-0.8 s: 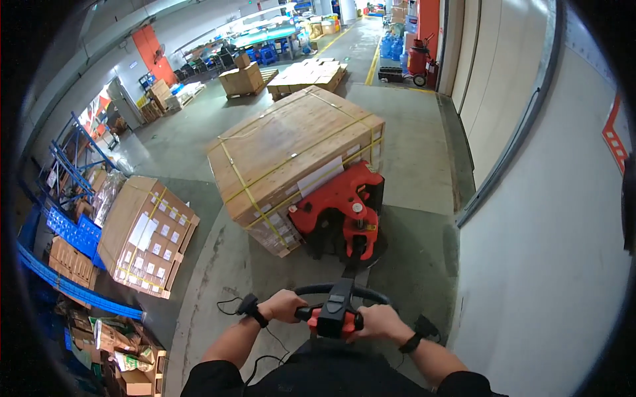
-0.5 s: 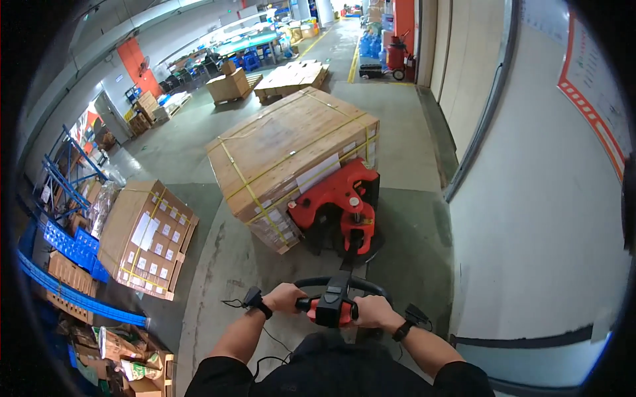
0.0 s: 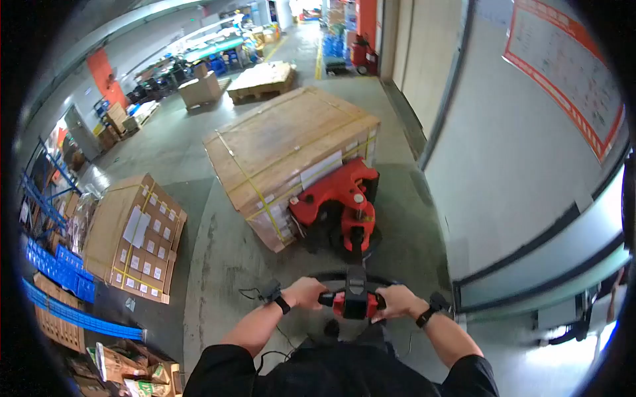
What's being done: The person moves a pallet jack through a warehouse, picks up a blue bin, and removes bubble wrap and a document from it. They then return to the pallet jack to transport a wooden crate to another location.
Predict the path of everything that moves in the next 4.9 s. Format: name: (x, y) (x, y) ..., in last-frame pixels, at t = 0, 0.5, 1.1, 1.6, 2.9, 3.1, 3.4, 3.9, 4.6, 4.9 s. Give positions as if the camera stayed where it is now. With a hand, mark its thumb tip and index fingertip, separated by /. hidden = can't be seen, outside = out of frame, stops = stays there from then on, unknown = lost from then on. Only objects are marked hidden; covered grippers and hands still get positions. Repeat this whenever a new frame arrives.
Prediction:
red electric pallet jack: (350, 203) (345, 289) (334, 362) outside hidden hidden hidden hidden hidden hidden
wooden crate with yellow straps: (291, 152) (289, 226) (285, 315) (238, 378) hidden hidden hidden hidden hidden hidden
left hand: (318, 305)/(321, 296) (271, 376)/(271, 371) outside outside unknown
right hand: (371, 322)/(379, 299) outside/(331, 391) outside outside unknown

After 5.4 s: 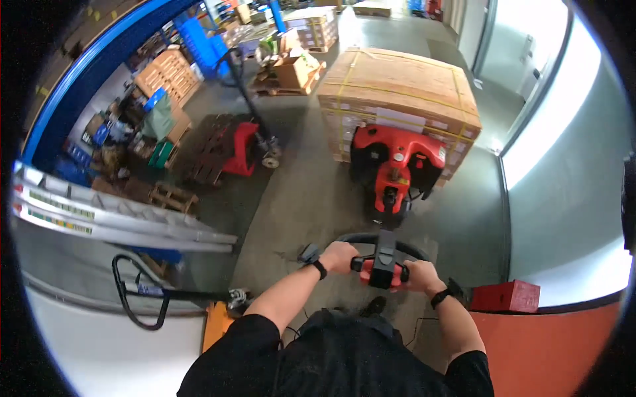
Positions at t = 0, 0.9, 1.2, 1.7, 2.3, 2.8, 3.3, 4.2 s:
red electric pallet jack: (396, 167) (395, 224) (382, 270) (369, 313) (425, 302) (383, 319) stops
wooden crate with yellow straps: (399, 97) (383, 174) (368, 252) (356, 334) (397, 145) stops
left hand: (351, 266)/(353, 262) (356, 331)/(359, 326) (341, 351)/(340, 346) (321, 356)/(315, 354) (276, 337)/(270, 328) (425, 308)/(428, 312) (485, 256)/(480, 258) (474, 44)/(473, 48)
right hand: (396, 289)/(407, 272) (403, 355)/(415, 332) (384, 374)/(399, 359) (377, 381)/(385, 374) (463, 310)/(459, 317) (501, 243)/(501, 251) (520, 174)/(525, 180) (508, 57)/(509, 61)

